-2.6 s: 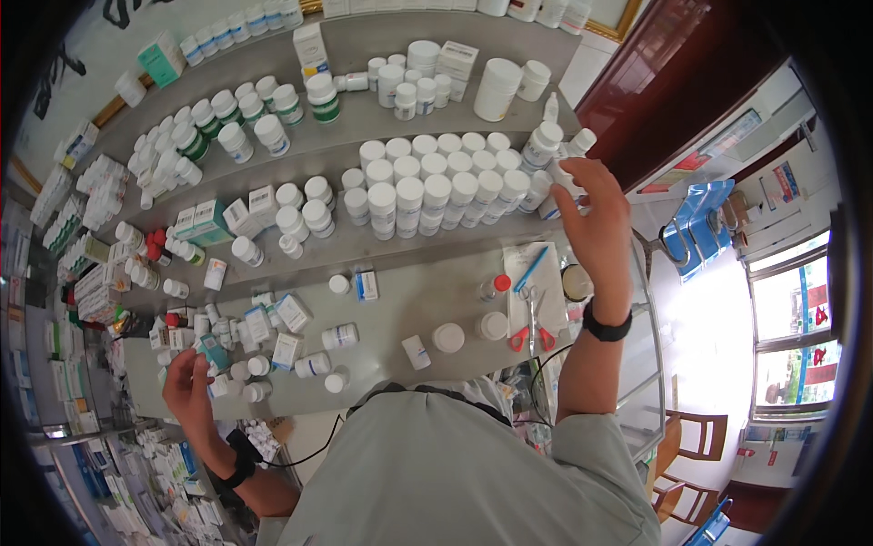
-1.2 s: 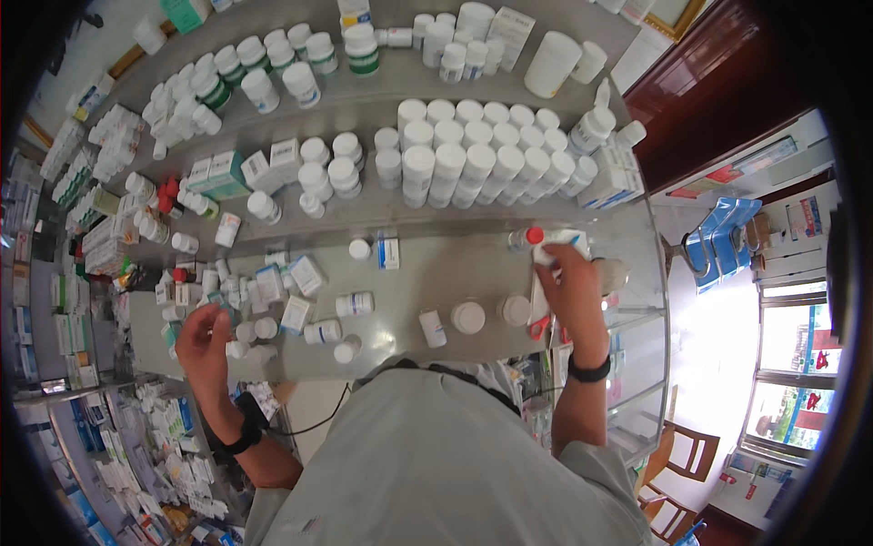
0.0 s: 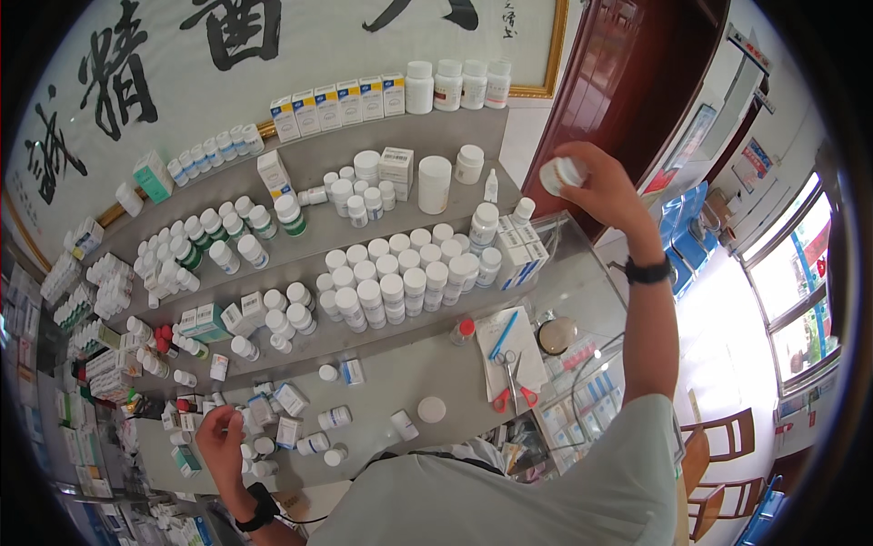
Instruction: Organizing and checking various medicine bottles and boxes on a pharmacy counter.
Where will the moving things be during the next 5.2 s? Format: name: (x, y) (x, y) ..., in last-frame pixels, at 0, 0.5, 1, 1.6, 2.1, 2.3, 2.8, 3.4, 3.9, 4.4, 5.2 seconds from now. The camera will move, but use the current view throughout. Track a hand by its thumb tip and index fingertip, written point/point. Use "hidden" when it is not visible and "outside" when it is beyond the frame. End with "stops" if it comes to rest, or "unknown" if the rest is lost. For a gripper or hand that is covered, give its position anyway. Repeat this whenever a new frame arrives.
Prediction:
white jar with orange label: (561, 175) (520, 147) (471, 180) (465, 185) (461, 189) stops
tall white cylindrical bottle: (434, 184) (434, 184) (434, 184) (430, 187) (514, 139) (512, 155) (499, 151) (498, 146) stops
small white nozzle tube: (491, 186) (491, 186) (491, 186) (491, 186) (491, 186) (491, 186) (491, 186) (491, 186) (483, 179) (488, 174) (429, 208)
left hand: (236, 415)/(229, 408) (232, 437)/(225, 433) (234, 433)/(228, 428) stops
right hand: (564, 188)/(559, 152) (524, 158)/(514, 132) (477, 187)/(467, 156) (435, 189)/(424, 151) (513, 141)/(530, 114) (506, 150)/(524, 128) (493, 146)/(514, 133) (475, 160)/(478, 150) (494, 194)/(497, 183) (502, 183)/(504, 176) (462, 168)/(469, 164)

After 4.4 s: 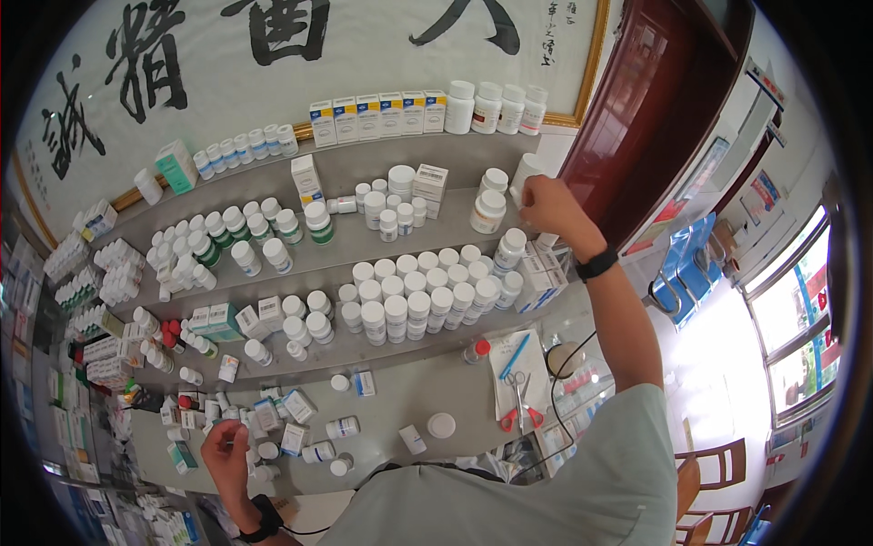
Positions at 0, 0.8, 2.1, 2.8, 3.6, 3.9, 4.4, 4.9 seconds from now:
small white nozzle tube: (517, 198) (462, 228) stops
white medicine box with barcode and blue stripe: (431, 188) (431, 188) (431, 188) (439, 156) (351, 229) stops
white jar with blue label: (401, 182) (401, 182) (401, 182) (401, 182) (401, 182) (406, 182) (452, 185) (460, 189)
right hand: (527, 208)/(530, 201) (492, 190)/(498, 186) (494, 202)/(492, 187) (457, 166)/(461, 143) (391, 182)/(389, 171) (401, 175)/(413, 168) (466, 177)/(459, 163) (471, 183)/(466, 173)

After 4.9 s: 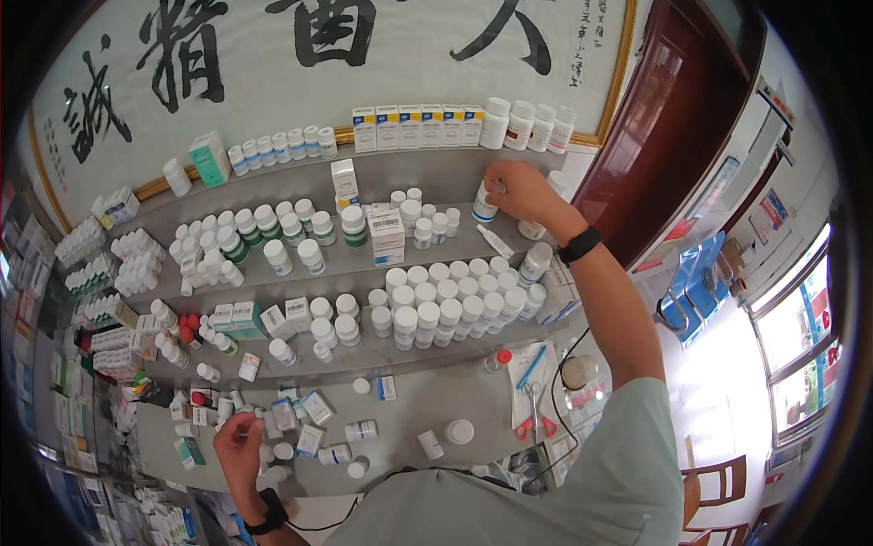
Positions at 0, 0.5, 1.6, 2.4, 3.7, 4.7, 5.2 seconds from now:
left hand: (257, 422)/(252, 417) (257, 422)/(252, 415) (257, 425)/(252, 418) (261, 412)/(255, 406) (274, 419)/(269, 411) (255, 418)/(247, 409) (244, 426)/(233, 415)
right hand: (498, 197)/(494, 187) (512, 190)/(508, 183) (502, 239)/(500, 234) (612, 364)/(617, 361) (547, 368)/(553, 369) (562, 366)/(564, 367) (564, 362)/(564, 366)

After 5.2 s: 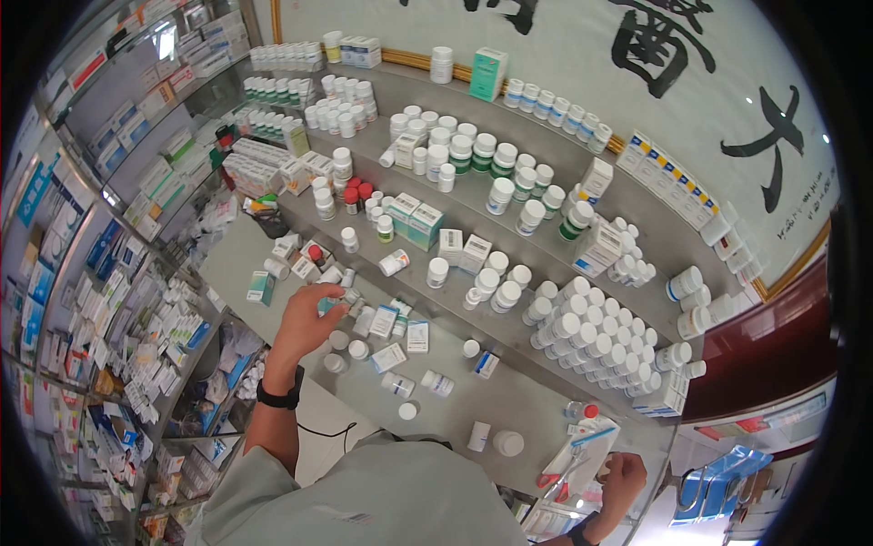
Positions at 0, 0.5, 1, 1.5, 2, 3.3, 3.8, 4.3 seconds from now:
small white bottle with orange-marked label: (394, 262) (394, 262) (394, 263) (397, 248) (409, 247) stops
left hand: (344, 306)/(341, 290) (348, 299)/(346, 285) (390, 273)/(388, 251) (395, 258)/(398, 235) (399, 256)/(406, 231) (334, 312)/(334, 300) (347, 315)/(349, 302) (343, 316)/(345, 303)
right hand: (619, 453)/(615, 455) (619, 453)/(614, 456) (616, 452)/(612, 455) (611, 452)/(607, 457) (610, 455)/(608, 460) (608, 445)/(606, 449) (531, 449)/(542, 438) (508, 448)/(513, 429)

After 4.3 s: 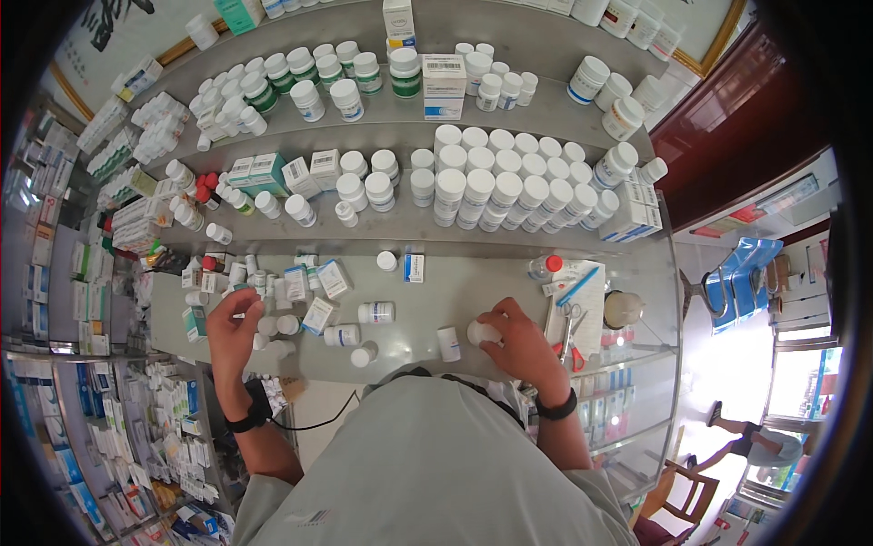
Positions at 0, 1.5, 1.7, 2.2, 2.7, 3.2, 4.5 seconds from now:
white wide-lid jar with printed label: (483, 332) (627, 259) (625, 260) (540, 312) (505, 322) stops
right hand: (489, 341)/(483, 319) (644, 258)/(647, 255) (644, 255)/(644, 257) (542, 309)/(558, 291) (509, 323)/(524, 310) (649, 92)/(650, 75) (612, 60)/(623, 63)

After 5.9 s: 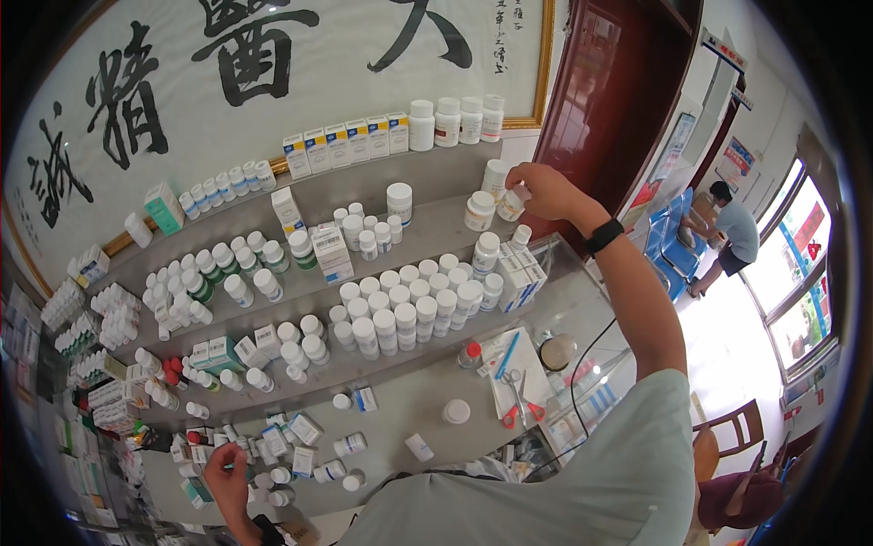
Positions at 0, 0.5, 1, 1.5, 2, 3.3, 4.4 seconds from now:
white jar with orange label: (479, 210) (479, 210) (479, 210) (479, 210) (479, 210) (468, 201) (470, 192)
right hand: (526, 195)/(510, 186) (518, 200)/(502, 191) (516, 197)/(514, 193) (517, 204)/(516, 194) (515, 203)/(515, 194) (475, 196)/(473, 184) (529, 351)/(529, 331)

